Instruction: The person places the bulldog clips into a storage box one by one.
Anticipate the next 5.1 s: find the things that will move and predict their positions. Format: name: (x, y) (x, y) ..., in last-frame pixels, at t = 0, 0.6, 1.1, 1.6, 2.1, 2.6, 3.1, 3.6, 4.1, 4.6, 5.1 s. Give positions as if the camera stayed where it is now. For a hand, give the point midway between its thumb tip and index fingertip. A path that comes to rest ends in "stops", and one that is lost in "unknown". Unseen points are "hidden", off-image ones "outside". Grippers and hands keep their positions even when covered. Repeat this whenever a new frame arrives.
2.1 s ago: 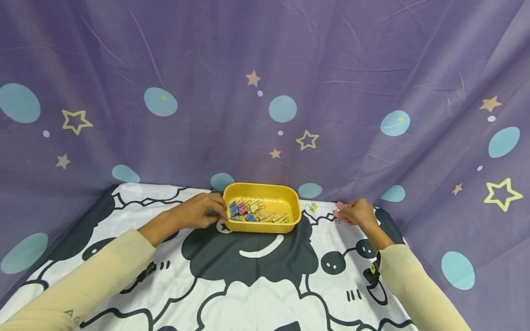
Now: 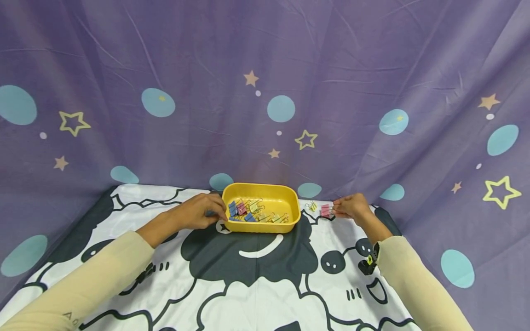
pink bulldog clip: (325, 211) (321, 201) (313, 195) (306, 192) (295, 191) (286, 193) (276, 198) (267, 205) stops
right hand: (328, 206) (323, 196) (316, 189) (308, 185) (297, 185) (287, 185) (277, 190) (267, 196) (266, 196) (273, 195) (284, 191)

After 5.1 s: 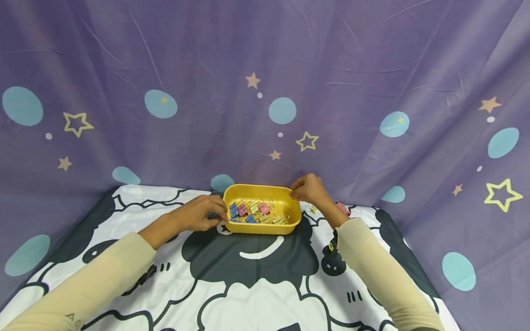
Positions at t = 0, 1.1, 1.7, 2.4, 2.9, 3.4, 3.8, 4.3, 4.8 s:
pink bulldog clip: (343, 209) hidden hidden (340, 210) (339, 213) (338, 215) (334, 212) (325, 206) (317, 199)
right hand: (285, 192) (317, 200) (331, 205) (339, 209) (344, 210) (340, 207) (337, 205) (329, 200) (320, 192)

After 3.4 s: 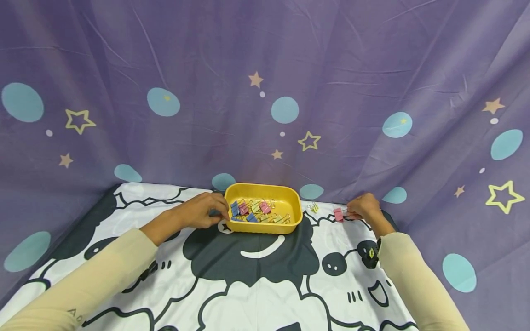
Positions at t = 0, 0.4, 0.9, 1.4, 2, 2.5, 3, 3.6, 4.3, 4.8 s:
pink bulldog clip: (339, 215) (335, 212) (327, 206) (318, 199) (306, 194) (293, 198) (286, 199) (280, 204) (274, 210) (274, 210)
right hand: (341, 207) (338, 205) (331, 200) (322, 192) (310, 187) (293, 187) (285, 191) (281, 192) (279, 193) (287, 191)

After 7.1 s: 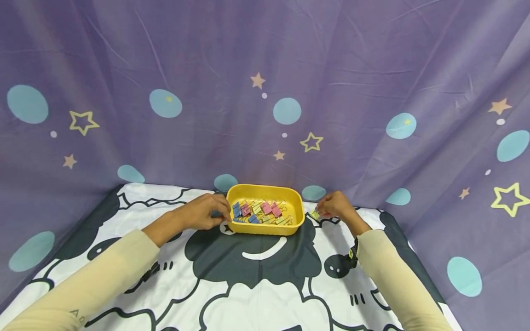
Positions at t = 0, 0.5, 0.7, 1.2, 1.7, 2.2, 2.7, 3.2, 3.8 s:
yellow bulldog clip: (315, 215) (315, 214) (315, 213) (317, 207) (311, 196) (297, 193) (288, 196) (285, 203) (284, 207)
right hand: (312, 209) (312, 210) (313, 208) (316, 204) (311, 192) (297, 188) (285, 190) (282, 197) (285, 195)

